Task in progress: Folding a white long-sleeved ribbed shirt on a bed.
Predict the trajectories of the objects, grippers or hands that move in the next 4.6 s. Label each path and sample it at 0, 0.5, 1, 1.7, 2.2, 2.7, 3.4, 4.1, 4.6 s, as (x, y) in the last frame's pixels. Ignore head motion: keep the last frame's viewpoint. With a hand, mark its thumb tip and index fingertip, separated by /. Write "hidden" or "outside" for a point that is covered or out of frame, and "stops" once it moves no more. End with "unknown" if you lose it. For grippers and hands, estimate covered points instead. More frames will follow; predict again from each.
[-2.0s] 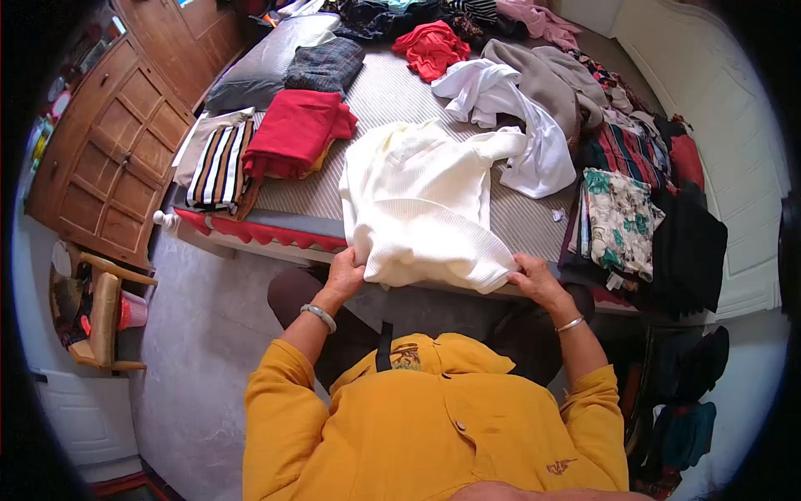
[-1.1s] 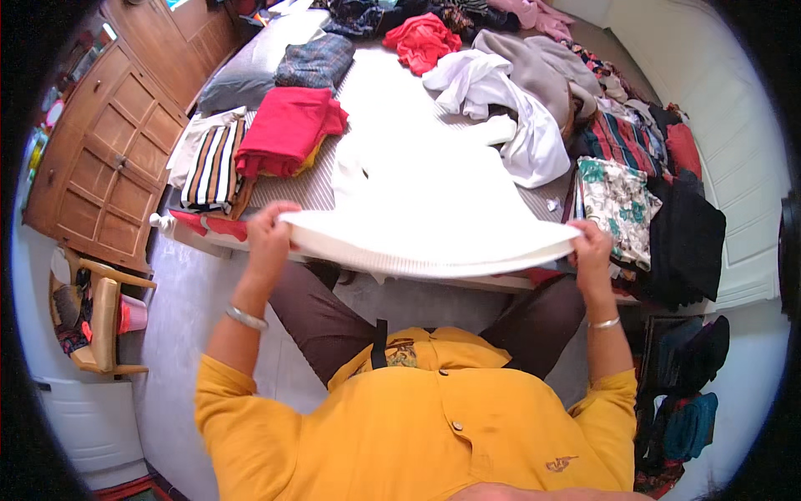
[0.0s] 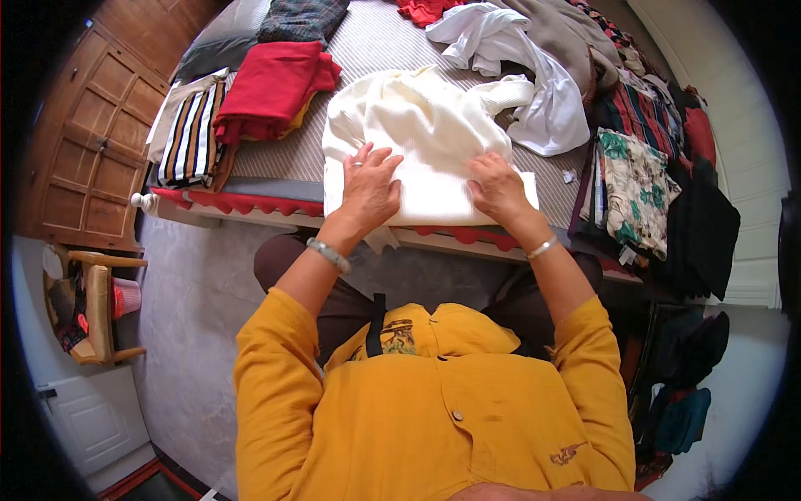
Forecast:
left hand: (394, 178)/(400, 151) (392, 172)/(395, 171) (394, 190)/(400, 188) (415, 188)/(418, 184) (396, 168)/(396, 169) (276, 248)/(277, 245) (313, 250)/(300, 222) (349, 187)/(338, 177) (309, 156)/(317, 160)
right hand: (474, 179)/(470, 162) (477, 177)/(474, 168) (453, 183)/(450, 178) (454, 231)/(453, 230) (453, 230)/(453, 228) (452, 232)/(451, 226) (508, 193)/(506, 175) (525, 183)/(523, 184) (561, 150)/(553, 150)

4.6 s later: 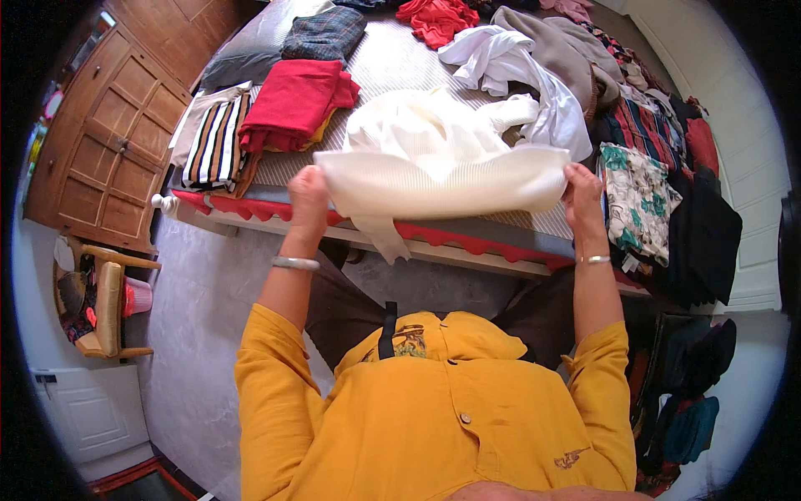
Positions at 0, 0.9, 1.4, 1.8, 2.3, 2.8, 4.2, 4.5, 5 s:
white long-sleeved ribbed shirt: (436, 157) (433, 152) (431, 152) (431, 153) (432, 147) (413, 137) (380, 12) (374, 43) (454, 70)
left hand: (331, 167)/(337, 172) (438, 189)/(438, 187) (447, 201)/(448, 192) (438, 200)/(440, 198) (449, 194)/(445, 200) (438, 178)/(443, 173) (251, 46)/(257, 44) (278, 101)/(283, 89) (345, 179)/(359, 145)
right hand: (565, 165)/(558, 165) (462, 196)/(465, 193) (462, 204)/(459, 193) (457, 215)/(453, 199) (446, 217)/(452, 190) (455, 187)/(428, 145) unknown

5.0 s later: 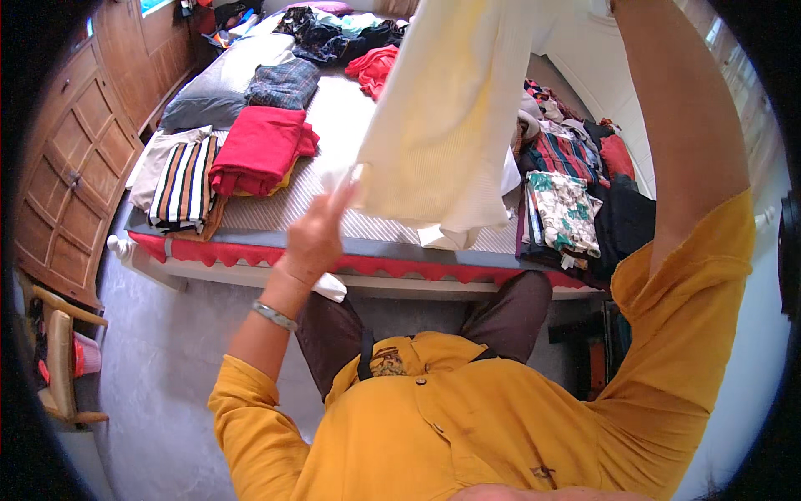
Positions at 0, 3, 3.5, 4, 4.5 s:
white long-sleeved ribbed shirt: (444, 119) (486, 153) (426, 153) (374, 102) (391, 208)
left hand: (333, 211)/(353, 179) (337, 233)/(337, 226) (189, 121)/(202, 114) (144, 112)/(166, 77) (300, 321)/(310, 300)

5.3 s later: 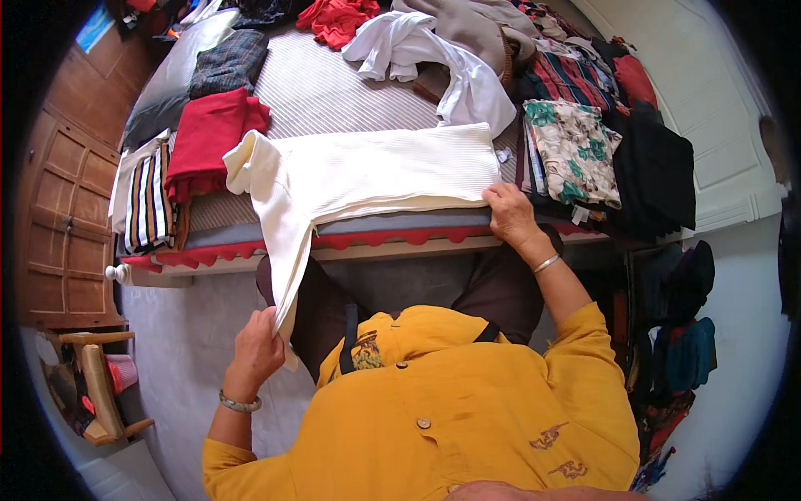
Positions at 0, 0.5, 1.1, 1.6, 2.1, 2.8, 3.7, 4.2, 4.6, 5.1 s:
white long-sleeved ribbed shirt: (363, 173) (364, 187) (342, 194) (348, 193) (348, 187) (345, 192) (339, 192) (346, 192) stops
left hand: (276, 334)/(278, 309) (290, 357)/(295, 322) (329, 356)/(332, 322) (278, 193)/(264, 195) (273, 175)/(273, 180) (235, 173)/(250, 177) (225, 159)/(225, 156) (262, 150)/(270, 128) (247, 151)/(247, 148) (283, 272)/(267, 245)
right hand: (495, 206)/(486, 195) (499, 198)/(494, 186) (454, 164)/(454, 141) (447, 171)/(443, 148) (448, 168)/(443, 147) unknown

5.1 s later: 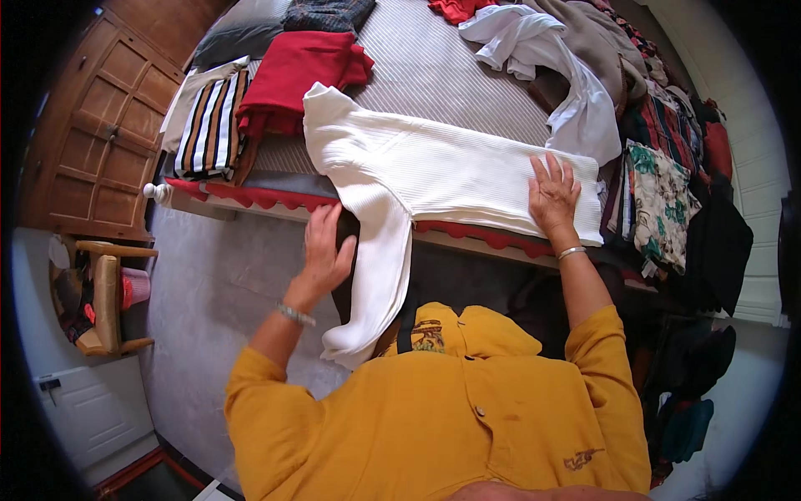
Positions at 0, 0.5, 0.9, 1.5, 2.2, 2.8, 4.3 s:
white long-sleeved ribbed shirt: (438, 169) (435, 166) (435, 177) (423, 183) (431, 177) (394, 182) (440, 174)
left hand: (349, 238)/(340, 205) (349, 348)/(346, 333) (345, 351)/(359, 342) (333, 351)/(356, 330) (357, 341)/(390, 347) (359, 214)/(378, 201) (407, 190)/(406, 158)
right hand: (533, 181)/(536, 157) (448, 256)/(435, 223) (399, 333)/(369, 313) (398, 325)/(373, 300) (402, 350)/(390, 343) (384, 173)/(376, 176) (414, 73)/(411, 67)

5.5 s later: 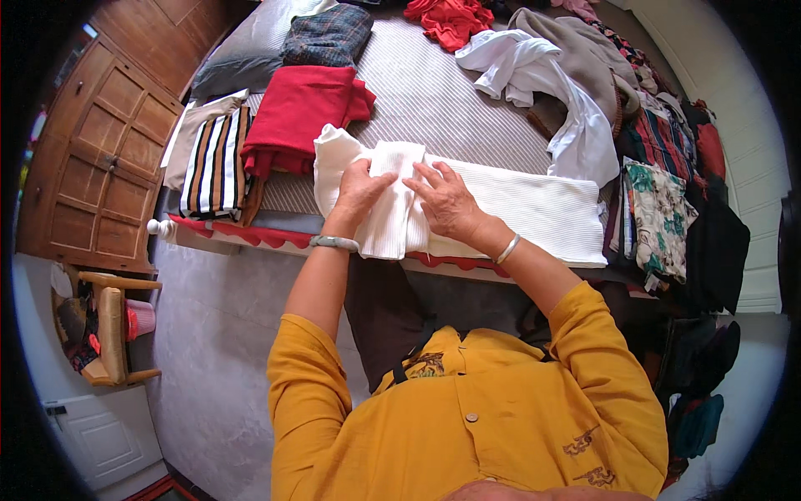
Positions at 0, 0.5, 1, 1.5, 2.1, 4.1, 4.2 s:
white long-sleeved ribbed shirt: (473, 203) (470, 206) (484, 199) (492, 206) (478, 204) (414, 196) (412, 195)
left hand: (391, 168)/(390, 166) (390, 171)/(377, 139) (499, 239)/(507, 221) (516, 249)/(517, 243) (544, 267)/(558, 244) (443, 216)/(441, 211) (444, 217)/(442, 211)
right hand: (428, 204)/(410, 179) (554, 231)/(564, 207) (583, 256)/(594, 235) (587, 271)/(598, 253) (586, 280)/(593, 263) (482, 192)/(486, 158) (473, 190)/(474, 157)

